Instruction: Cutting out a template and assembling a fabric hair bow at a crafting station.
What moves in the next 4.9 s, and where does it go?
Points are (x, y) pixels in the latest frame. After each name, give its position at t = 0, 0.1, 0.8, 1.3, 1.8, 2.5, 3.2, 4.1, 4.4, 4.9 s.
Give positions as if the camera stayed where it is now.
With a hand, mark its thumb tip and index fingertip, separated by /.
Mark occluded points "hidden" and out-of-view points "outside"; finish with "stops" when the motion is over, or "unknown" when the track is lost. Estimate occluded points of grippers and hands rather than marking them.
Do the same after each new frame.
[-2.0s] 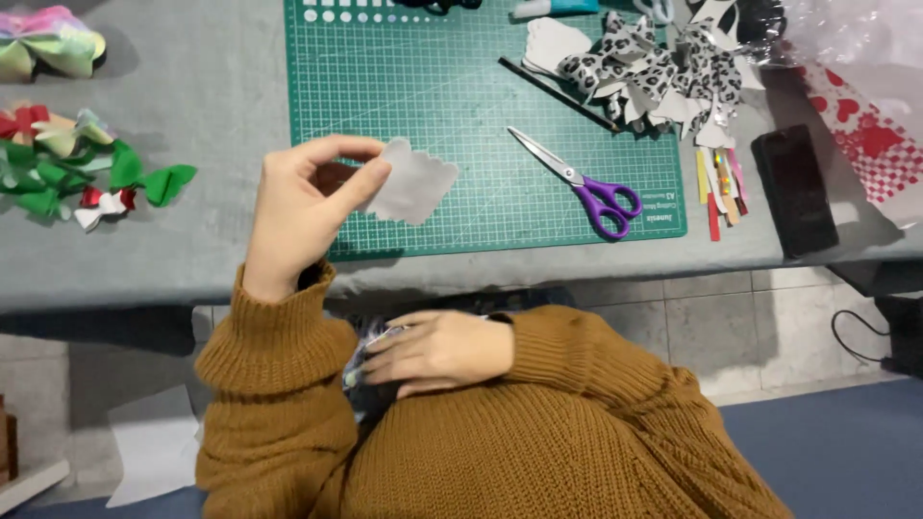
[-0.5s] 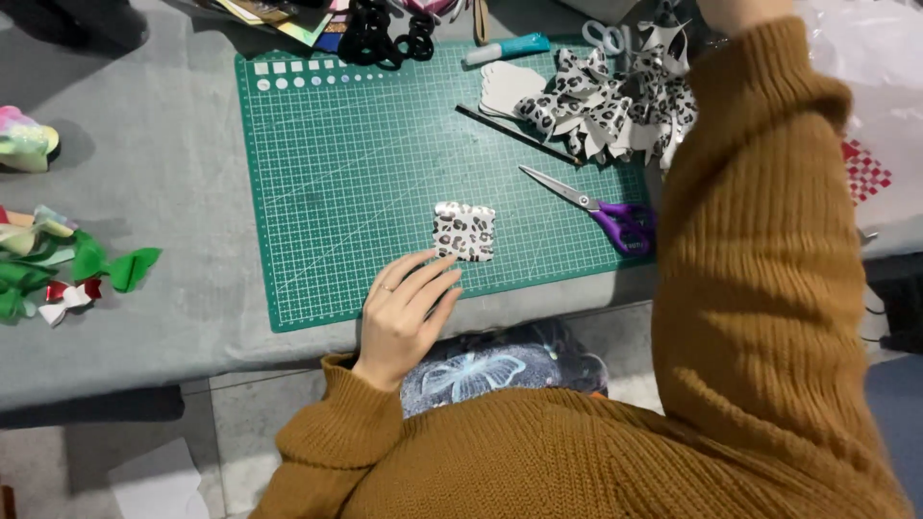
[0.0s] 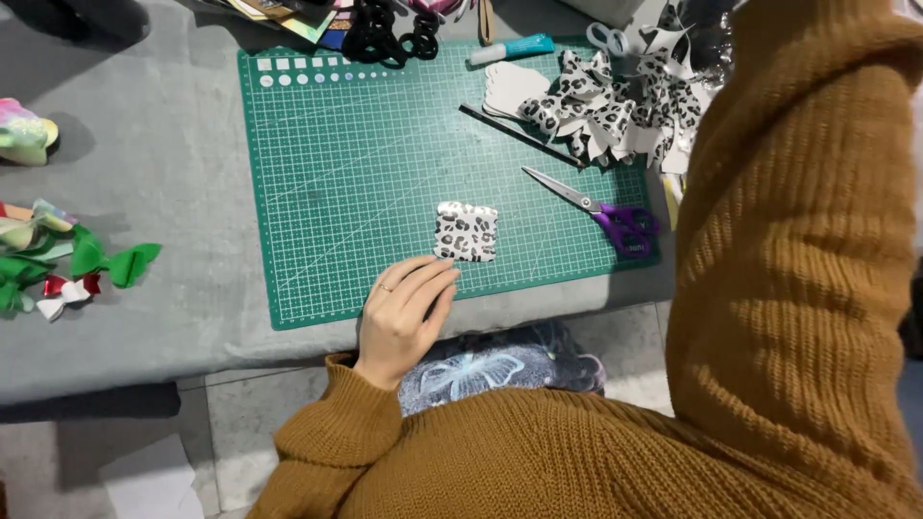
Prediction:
gray twisted thread skein: hidden hidden (437, 195) (421, 239) (436, 272) (407, 280) (324, 266) (350, 246) (362, 263) (355, 297)
left hand: (451, 285)/(452, 271) (453, 285)/(454, 269) (402, 216)/(416, 177) (415, 251)/(420, 218) (435, 267)/(451, 238) (431, 280)/(439, 247) (358, 250)/(356, 232) (374, 225)/(380, 209) (416, 287)/(391, 204) (357, 284)/(345, 248)

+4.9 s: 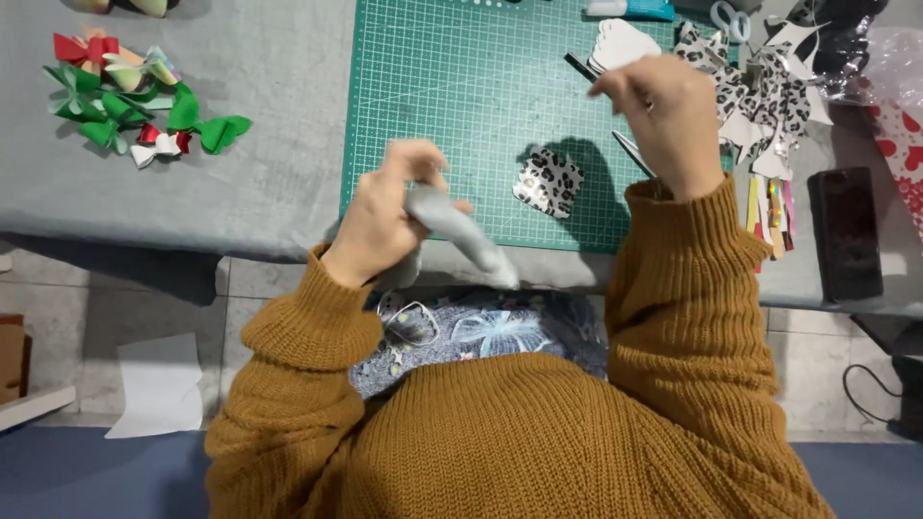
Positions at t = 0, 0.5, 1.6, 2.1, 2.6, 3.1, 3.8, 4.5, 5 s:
gray twisted thread skein: (433, 216) (333, 133) (431, 134) (401, 75) (322, 67) (347, 143) (301, 180) (268, 122) (442, 145)
left hand: (436, 204)/(436, 162) (283, 93)/(339, 79) (368, 102)/(410, 103) (326, 83)/(365, 60) (289, 82)/(304, 46) (332, 108)/(356, 99) (338, 164)/(329, 179) (295, 119)/(310, 107) (434, 167)/(456, 170)
right hand: (618, 68)/(605, 84) (668, 172)/(656, 179) (559, 123)/(566, 158) (520, 224)/(527, 243) (716, 105)/(673, 137) (739, 74)/(697, 107) (774, 89)/(730, 125) (808, 175)/(841, 135) (434, 228)/(450, 101)

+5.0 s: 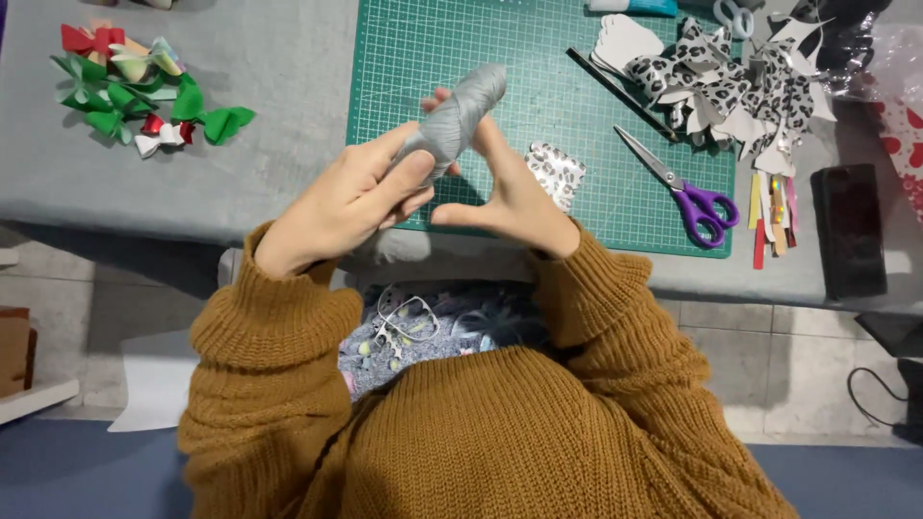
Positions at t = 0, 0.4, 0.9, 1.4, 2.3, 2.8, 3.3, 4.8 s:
gray twisted thread skein: (437, 140) (444, 193) (420, 156) (396, 134) (371, 245) (397, 218) (367, 329) (382, 87)
left hand: (429, 161)/(451, 166) (434, 216)/(431, 208) (430, 166)/(415, 167) (375, 156)/(408, 164) (331, 312)/(345, 269) (409, 260)/(399, 211) (355, 357)/(356, 323) (319, 86)/(349, 64)
right hand: (428, 224)/(445, 96) (596, 166)/(578, 186) (602, 239)/(595, 249) (625, 174)/(614, 192) (658, 182)/(649, 195) (827, 179)/(781, 194) (765, 103)/(729, 124) (445, 206)/(466, 79)

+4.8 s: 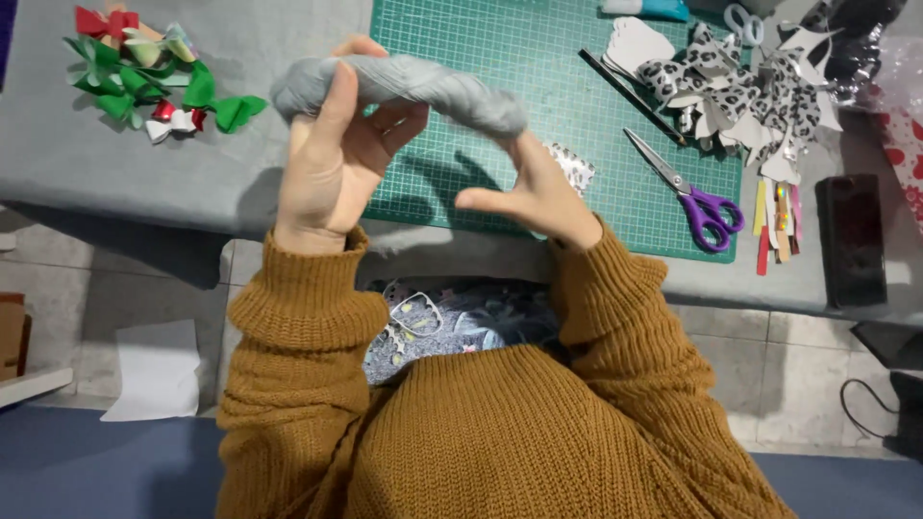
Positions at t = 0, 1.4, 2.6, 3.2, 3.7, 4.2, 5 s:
gray twisted thread skein: (401, 82) (385, 13) (366, 14) stops
left hand: (339, 79)/(369, 58) outside (341, 20)/(339, 13) (364, 29)/(359, 28) (374, 46)/(366, 42) (499, 79)/(498, 76) (351, 85)/(346, 82)
right hand: (458, 203)/(484, 76) (714, 85)/(684, 124) (603, 81)/(591, 102) (631, 71)/(613, 93) (583, 80)/(572, 100) (610, 92)/(595, 111) (621, 130)/(623, 143)

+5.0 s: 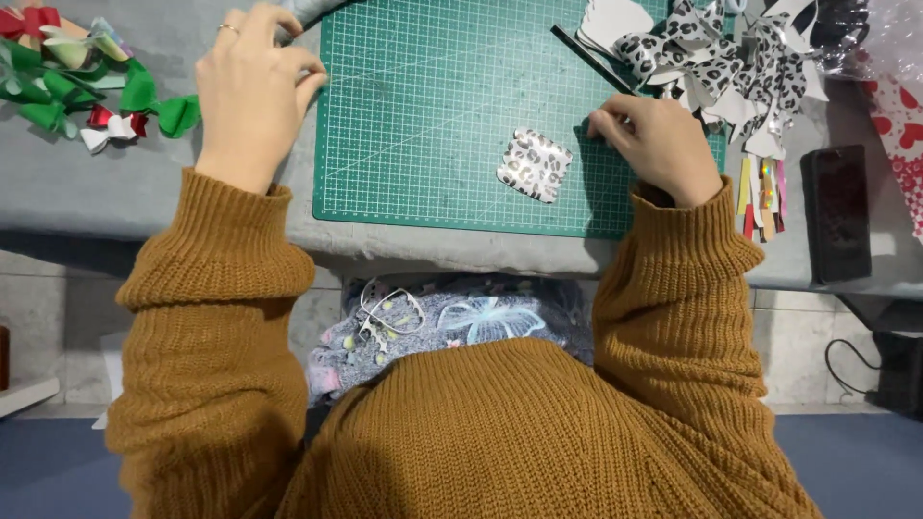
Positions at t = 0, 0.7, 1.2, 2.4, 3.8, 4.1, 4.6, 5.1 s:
leopard-print fabric square: (534, 164) (534, 164) (534, 164) (534, 164) (534, 164) (534, 164) (534, 164) (508, 159)
left hand: (314, 79)/(308, 76) (261, 79)/(247, 52) (124, 50)/(64, 29) (534, 72)/(536, 74) (528, 54)/(532, 55) (480, 46)/(472, 44) (425, 95)/(421, 77) (408, 132)/(415, 130)
right hand: (595, 116)/(598, 129) (626, 121)/(635, 109) (575, 109)/(587, 98) (618, 68)/(613, 70) (554, 88)/(552, 82) (586, 83)/(590, 79) (592, 126)/(602, 123) (542, 180)/(535, 150)

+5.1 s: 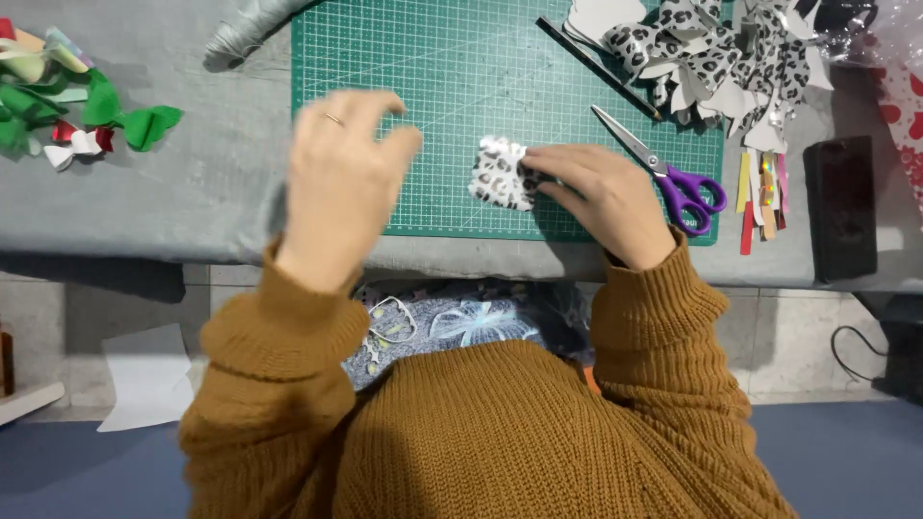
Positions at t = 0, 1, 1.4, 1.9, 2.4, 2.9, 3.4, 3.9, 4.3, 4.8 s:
left hand: (401, 142)/(408, 140) (480, 198)/(472, 188) (469, 191)/(471, 191) (465, 189)/(471, 188) (485, 187)/(481, 176) (472, 177)/(476, 177) (488, 175)/(482, 170) (492, 173)/(482, 166) (479, 163)/(484, 163) (491, 167)/(493, 154)
right hand: (542, 186)/(534, 156) (508, 201)/(509, 188) (506, 198)/(512, 189) (511, 192)/(515, 185) (507, 190)/(511, 174) (510, 184)/(516, 174) (513, 180)/(518, 170) (511, 178)/(519, 162) (512, 172)/(520, 163) (514, 173)/(515, 150)

